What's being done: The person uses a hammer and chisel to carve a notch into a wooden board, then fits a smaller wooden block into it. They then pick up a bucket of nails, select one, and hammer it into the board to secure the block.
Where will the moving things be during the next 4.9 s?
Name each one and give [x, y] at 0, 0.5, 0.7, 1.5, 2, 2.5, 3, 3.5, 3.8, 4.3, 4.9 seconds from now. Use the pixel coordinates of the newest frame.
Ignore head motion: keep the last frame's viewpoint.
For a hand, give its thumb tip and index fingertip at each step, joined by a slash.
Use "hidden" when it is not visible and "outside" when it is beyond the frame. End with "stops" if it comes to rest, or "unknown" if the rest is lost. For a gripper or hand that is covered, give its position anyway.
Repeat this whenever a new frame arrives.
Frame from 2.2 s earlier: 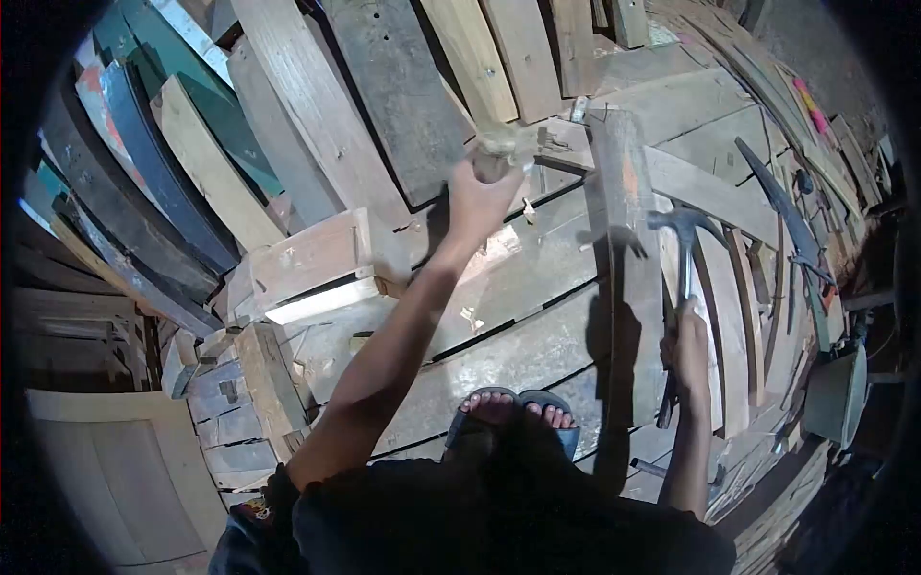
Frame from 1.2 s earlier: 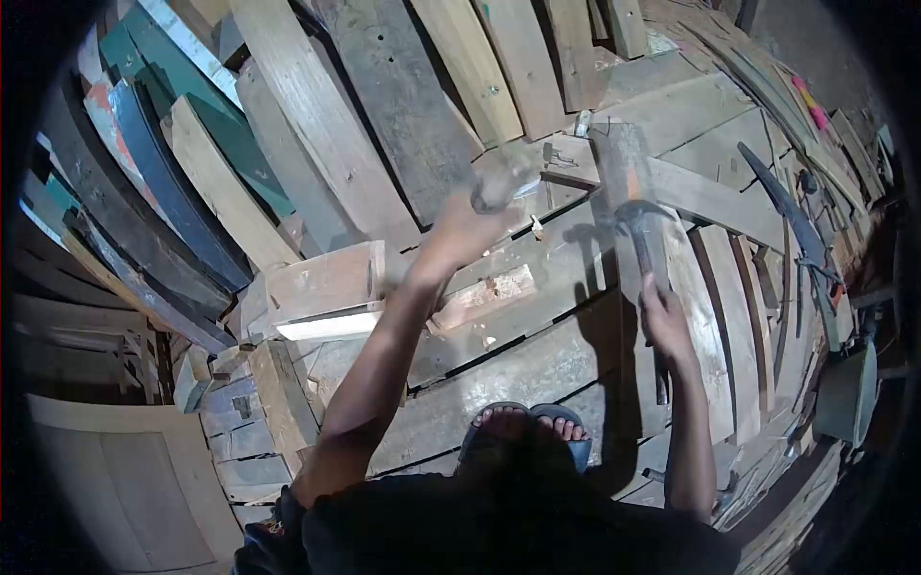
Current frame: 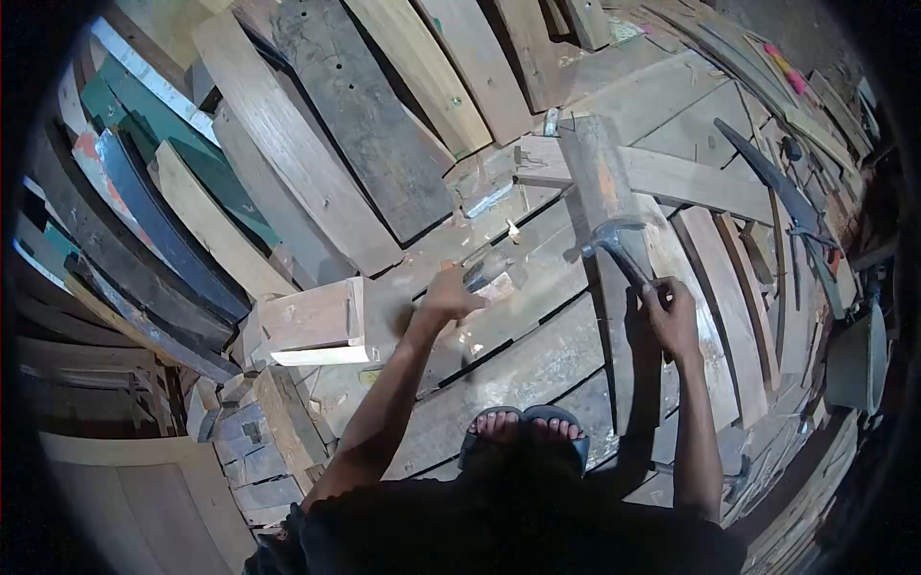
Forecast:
chisel with wooden handle: [471, 276] [468, 269] [471, 267] [244, 280] [238, 310] [267, 369] [284, 282] [299, 245] [291, 232] [311, 234] [283, 327]
small pale wooden block: [489, 293] [489, 293] [489, 293] [456, 314] [524, 299] [536, 303] stops
small box-shaped wooden stool: [315, 323] [315, 323] [315, 323] [315, 323] [324, 321] [361, 376] [392, 334] [402, 321] [379, 294] [402, 310] [339, 369]
left hand: [487, 302]/[465, 283] [474, 286]/[462, 280] [472, 283]/[463, 280] [278, 288]/[280, 311] [260, 300]/[260, 318] [288, 347]/[271, 351] [322, 275]/[313, 280] [333, 234]/[322, 243] [312, 232]/[303, 234] [326, 238]/[315, 244] [298, 350]/[274, 311]
right hand: [646, 288]/[654, 289] [651, 289]/[660, 284] [648, 287]/[657, 280] [495, 322]/[485, 280] [469, 331]/[484, 259] [421, 417]/[403, 323] [429, 395]/[456, 298] [416, 390]/[465, 299] [401, 365]/[433, 260] [447, 378]/[463, 272] [388, 395]/[361, 302]

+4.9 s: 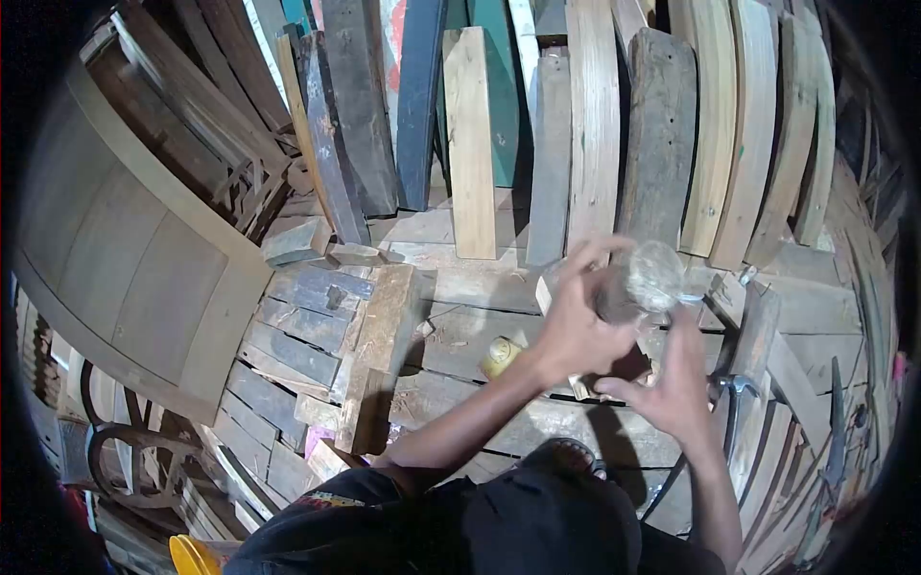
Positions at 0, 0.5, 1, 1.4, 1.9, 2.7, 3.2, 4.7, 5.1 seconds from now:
chisel with wooden handle: [636, 287] [524, 331] [548, 259] [599, 322] [550, 328] [240, 329] [323, 304] [628, 345] [628, 345]
small pale wooden block: [686, 391] [686, 391] [686, 391] [686, 391] [686, 391] [662, 380] [634, 370] [569, 381] [613, 380]
small box-shaped wooden stool: [590, 338] [582, 296] [562, 313] [548, 394] [488, 357] [275, 365] [314, 344] [304, 351] [304, 351]
long notched wooden beam: [377, 352] [377, 352] [377, 352] [377, 352] [377, 352] [377, 352] [377, 352] [371, 348] [413, 346]
left hand: [639, 312]/[634, 271] [574, 342]/[565, 323] [502, 315]/[490, 290] [543, 388]/[539, 343] [459, 356]/[448, 321] [255, 339]/[251, 346] [326, 324]/[313, 320] [370, 385]/[344, 357] [414, 386]/[401, 385]
right hand: [614, 382]/[654, 310] [580, 366]/[626, 301] [570, 364]/[605, 311] [573, 422]/[570, 362] [623, 385]/[659, 324] [662, 407]/[683, 377] [630, 399]/[656, 374] [551, 414]/[565, 382] [589, 406]/[604, 384]

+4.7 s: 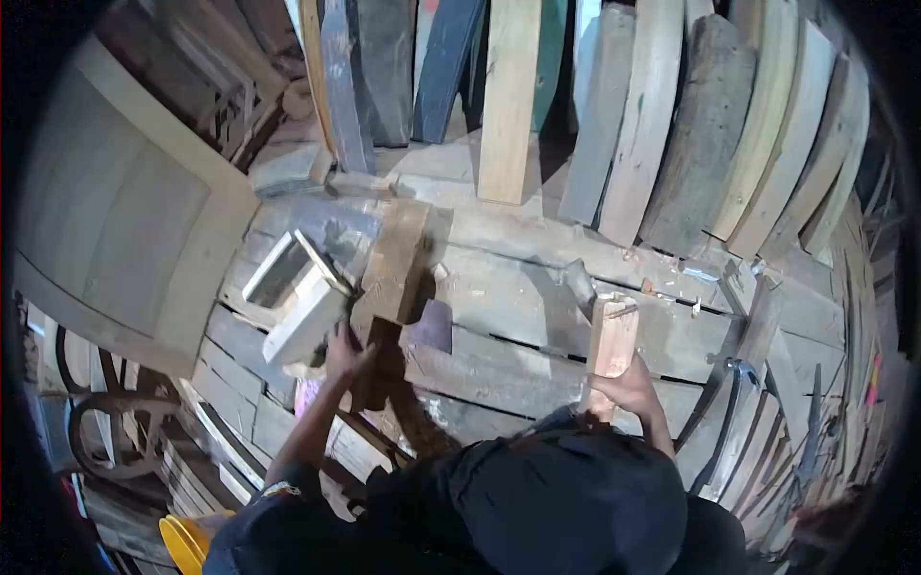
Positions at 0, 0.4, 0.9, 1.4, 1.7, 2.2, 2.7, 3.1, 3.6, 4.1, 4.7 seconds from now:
small pale wooden block: [612, 349] [656, 352] [672, 375] [663, 377] [665, 379] [671, 388] [666, 385] [668, 381] [685, 384] [667, 367] [676, 328]
long notched wooden beam: [386, 299] [445, 300] [548, 330] [524, 299] [533, 289] [546, 266] [550, 269] [547, 267] [567, 270] [567, 270] [594, 274]
left hand: [376, 338]/[347, 306] [433, 343]/[416, 340] [502, 384]/[482, 358] [504, 348]/[485, 338] [523, 332]/[501, 325] [541, 297]/[521, 293] [547, 325]/[525, 278] [572, 314]/[538, 279] [594, 312]/[557, 275] [590, 314]/[567, 285] [639, 253]/[642, 221]
right hand: [588, 382]/[600, 348] [628, 376]/[640, 354] [642, 391]/[652, 374] [636, 397]/[650, 378] [636, 398]/[647, 380] [644, 404]/[652, 391] [637, 402]/[649, 385] [638, 399]/[649, 385] [659, 401]/[680, 385] [654, 397]/[668, 369] [665, 363]/[685, 335]

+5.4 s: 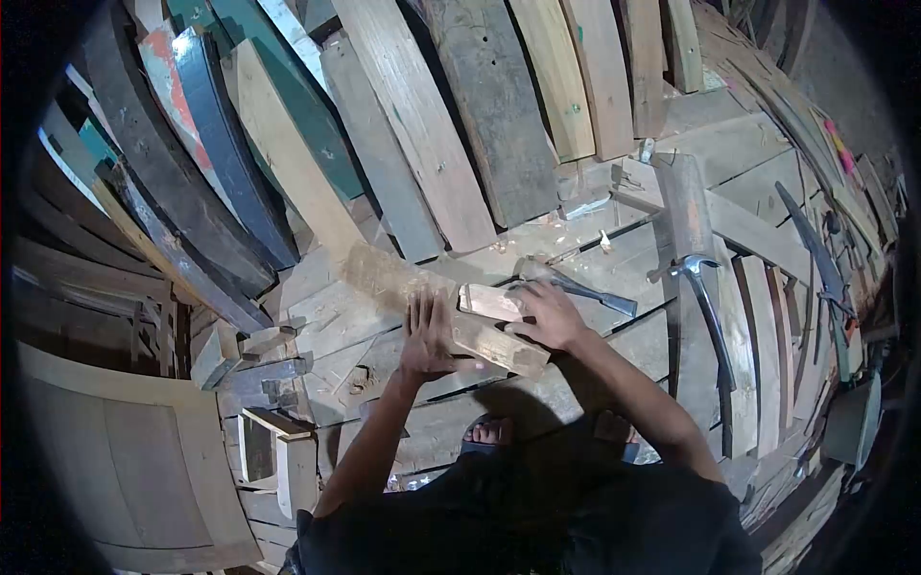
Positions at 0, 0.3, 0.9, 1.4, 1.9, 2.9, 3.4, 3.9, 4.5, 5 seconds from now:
small pale wooden block: [497, 303] [510, 304] [548, 275] [545, 278] [522, 287] [518, 347] [526, 348] [521, 350] [506, 336] [493, 336]
long notched wooden beam: [439, 309] [444, 310] [451, 299] [448, 300] [438, 301] [428, 332] [434, 332] [435, 333] [416, 312] [412, 314]
left hand: [477, 361]/[439, 293] [474, 353]/[454, 287] [499, 338]/[462, 270] [446, 308]/[387, 291] [454, 301]/[410, 286] [467, 335]/[402, 315] [466, 335]/[406, 311] [461, 337]/[408, 308] [439, 312]/[389, 285] [432, 307]/[394, 286]
right hand: [513, 327]/[515, 295] [539, 328]/[548, 294] [575, 308]/[586, 280] [589, 313]/[586, 276] [565, 314]/[561, 279] [557, 388]/[561, 350] [566, 387]/[569, 351] [563, 386]/[564, 347] [549, 370]/[549, 333] [533, 371]/[535, 339]

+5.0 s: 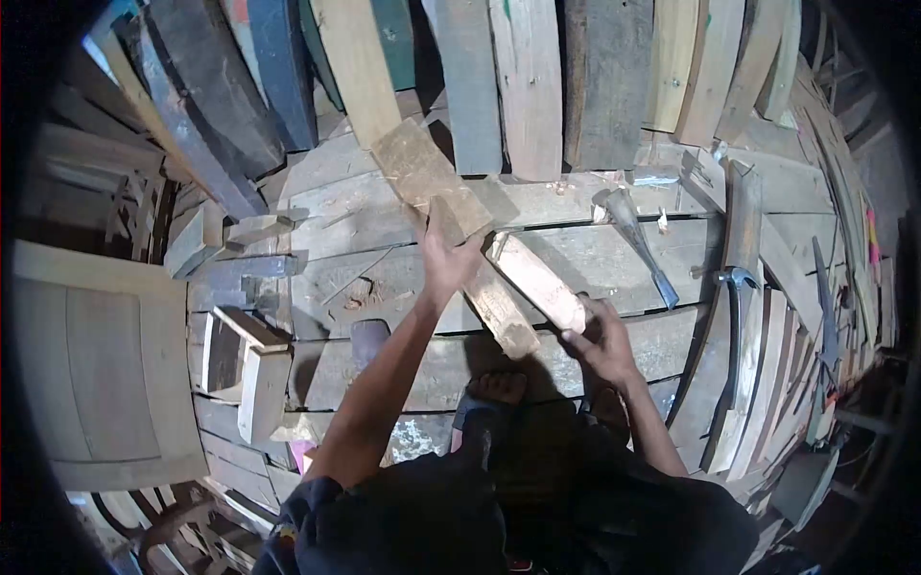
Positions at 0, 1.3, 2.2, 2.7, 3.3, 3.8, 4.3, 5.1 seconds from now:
chisel with wooden handle: [639, 244] [639, 244] [639, 244] [639, 244] [639, 244] [639, 244] [648, 225] [670, 308]
small pale wooden block: [537, 282] [542, 268] [551, 255] [559, 251] [566, 256] stops
long notched wooden beam: [455, 233] [472, 237] [473, 232] [477, 231] [487, 232] [500, 237] [493, 229] [493, 229]
left hand: [477, 231]/[438, 194] [490, 282]/[466, 211] [457, 223]/[426, 195] [423, 244]/[398, 192] [503, 293]/[507, 213] [545, 325]/[576, 253] [549, 322]/[571, 244] [692, 348]/[712, 310]
right hand: [571, 333]/[582, 298] [580, 322]/[590, 288] [591, 299]/[594, 267] [598, 294]/[600, 263] [596, 296]/[601, 265] [618, 271]/[628, 251] [643, 243]/[658, 229] [632, 326]/[653, 304]

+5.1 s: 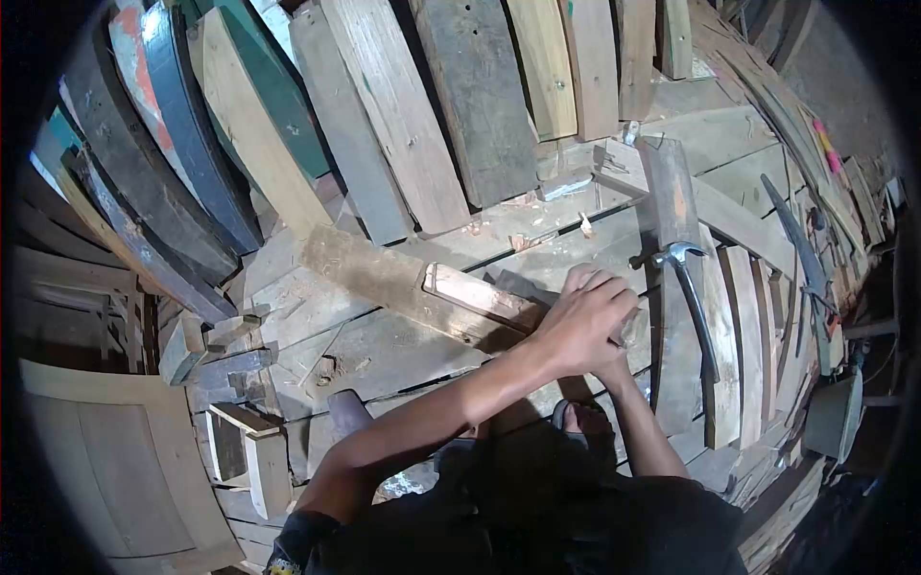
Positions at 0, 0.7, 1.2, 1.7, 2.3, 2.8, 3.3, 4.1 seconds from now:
chisel with wooden handle: [593, 313] [583, 317] [577, 315] [584, 302] [581, 312] [581, 311] [573, 306] [562, 308]
metal claw hammer: [691, 293] [691, 293] [691, 293] [691, 293] [691, 286] [712, 333] [712, 358] [730, 366]
left hand: [622, 347]/[631, 304] [612, 340]/[616, 316] [606, 333]/[613, 314] [613, 318]/[616, 289] [607, 329]/[611, 311] [605, 327]/[611, 309] [602, 322]/[599, 307] [587, 329]/[590, 306]
right hand: [568, 340]/[585, 312] [570, 342]/[581, 320] [568, 340]/[579, 319] [577, 326]/[581, 301] [677, 283]/[699, 281] [716, 335]/[697, 350] [710, 367]/[694, 383] [724, 376]/[701, 382]

